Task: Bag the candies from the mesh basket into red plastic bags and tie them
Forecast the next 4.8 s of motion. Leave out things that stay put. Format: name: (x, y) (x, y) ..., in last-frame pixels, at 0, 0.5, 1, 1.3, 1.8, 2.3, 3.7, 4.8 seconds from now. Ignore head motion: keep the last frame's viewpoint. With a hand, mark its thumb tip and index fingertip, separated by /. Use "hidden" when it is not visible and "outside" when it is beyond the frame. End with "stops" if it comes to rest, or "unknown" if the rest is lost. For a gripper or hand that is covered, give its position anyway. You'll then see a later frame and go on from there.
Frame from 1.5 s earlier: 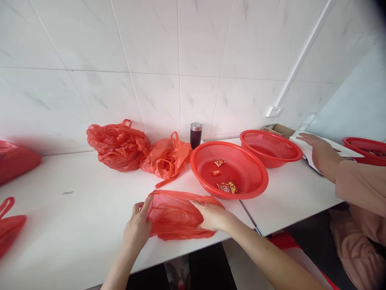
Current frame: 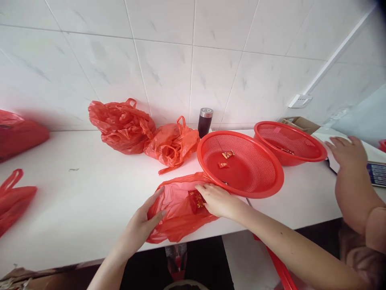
red plastic bag: (180, 209) (184, 205) (183, 207) (183, 206) (183, 206) (178, 208) (178, 210) (158, 202)
handful of small red and gold candies: (226, 159) (226, 159) (225, 162) (225, 180) (224, 159) (170, 206) (170, 206) hidden
left hand: (168, 210)/(165, 189) (163, 206)/(151, 184) (146, 208)/(134, 191) unknown
right hand: (207, 201)/(196, 189) (220, 161)/(215, 152) (226, 168)/(222, 164) (227, 184)/(221, 168) (221, 163)/(221, 160) (196, 190)/(192, 178) (225, 209)/(223, 201) (167, 141)/(160, 134)

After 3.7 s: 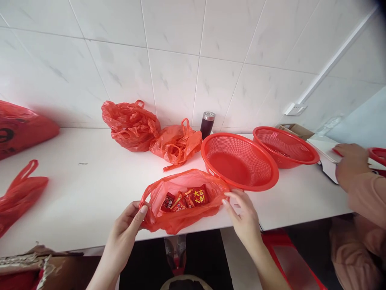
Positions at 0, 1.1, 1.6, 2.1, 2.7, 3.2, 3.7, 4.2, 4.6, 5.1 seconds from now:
red plastic bag: (183, 201) (173, 187) (155, 221) (173, 193) (168, 195) (158, 195) (171, 198) (171, 196) (168, 201) (168, 197)
left hand: (150, 205)/(153, 209) (169, 149)/(172, 136) (166, 157)/(158, 177) (158, 173)/(171, 174) (135, 184)/(142, 187) (132, 192)/(143, 192) (153, 183)/(157, 187) (149, 187)/(154, 187) (154, 182)/(159, 185) (150, 181)/(153, 182)
right hand: (225, 200)/(224, 194) (192, 128)/(188, 123) (173, 169)/(173, 166) (179, 159)/(169, 155) (189, 165)/(192, 171) (172, 183)/(181, 180) (187, 182)/(190, 182) (187, 181)/(189, 179) (175, 187)/(177, 181) (181, 182)/(182, 180)

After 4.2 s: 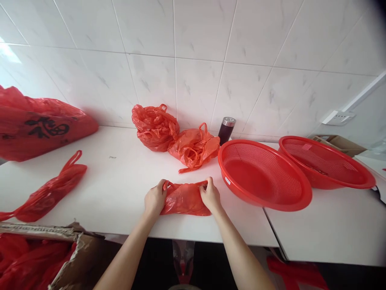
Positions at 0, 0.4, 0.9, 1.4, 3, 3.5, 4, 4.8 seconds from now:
red plastic bag: (184, 199) (181, 202) (180, 196) (179, 197) (80, 188) (69, 188) (60, 188) (58, 185)
left hand: (165, 186)/(169, 187) (170, 182)/(174, 186) (166, 181)/(169, 182) (161, 184)/(161, 187) (85, 172)/(80, 171) unknown
right hand: (202, 186)/(203, 184) (189, 190)/(191, 185) (195, 185)/(196, 184) (190, 186)/(200, 184) (200, 180)/(204, 175) (199, 181)/(202, 177) (198, 181)/(201, 178) (197, 180)/(199, 179)

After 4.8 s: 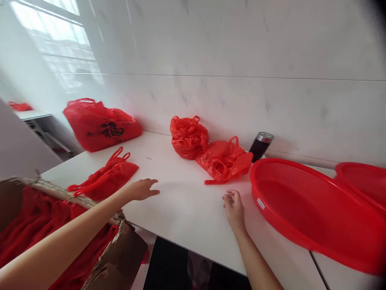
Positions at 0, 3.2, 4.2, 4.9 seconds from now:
red plastic bag: hidden (235, 146) (234, 214) (230, 234)
left hand: (158, 191)/(158, 182) (234, 148)/(230, 156) (192, 200)/(190, 196) (211, 211)/(215, 202)
right hand: (226, 195)/(227, 194) (271, 238)/(265, 232) (285, 225)/(284, 220) (269, 229)/(260, 219)

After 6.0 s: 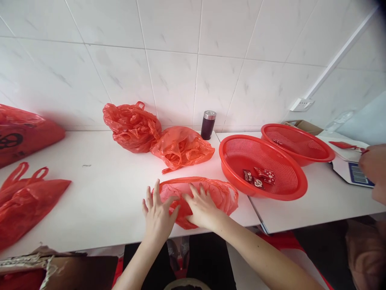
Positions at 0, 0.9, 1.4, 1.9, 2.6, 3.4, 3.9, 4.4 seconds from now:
red plastic bag: (196, 201) (205, 244) (199, 202) (204, 205) (199, 202) (201, 201) (198, 202) (196, 201)
handful of dark red wrapped candies: (254, 176) (253, 178) (256, 179) (258, 156) (197, 198) (202, 205) stops
red candy packet with white dots: (269, 176) (269, 176) (269, 176) (269, 176) (269, 176) (252, 180) (207, 181) (187, 198)
left hand: (174, 205)/(177, 200) (165, 231)/(172, 207) (173, 204)/(171, 190) (176, 202)/(172, 187) (178, 205)/(173, 183) (175, 208)/(166, 186) (172, 205)/(165, 192) (172, 206)/(169, 199)
right hand: (185, 220)/(182, 195) (260, 189)/(248, 164) (261, 186)/(251, 177) (262, 159)/(258, 153) (208, 197)/(201, 189) (255, 191)/(249, 182) (212, 182)/(211, 170) (255, 204)/(245, 192)

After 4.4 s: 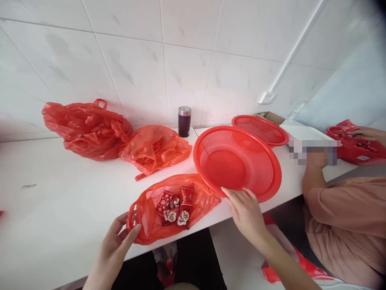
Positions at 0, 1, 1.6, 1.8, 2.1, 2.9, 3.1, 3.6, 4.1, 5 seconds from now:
red plastic bag: (172, 208) (169, 215) (115, 218) (148, 227) (153, 258) (162, 206) (161, 206) (134, 211) (132, 246) (129, 226)
left hand: (142, 221)/(141, 211) (129, 245)/(139, 254) outside (90, 211)/(102, 183) (108, 256)/(127, 217) (155, 232)/(158, 212) (152, 227)/(155, 215) outside/(17, 205) (110, 173)/(128, 141) (133, 200)/(140, 201)
right hand: (230, 199)/(221, 189) (211, 199)/(212, 194) (204, 148)/(203, 137) (188, 171)/(185, 160) (182, 229)/(174, 230) (164, 233)/(164, 211) (167, 224)/(169, 209) (200, 149)/(194, 140) (174, 166)/(173, 146) (141, 172)/(133, 172)

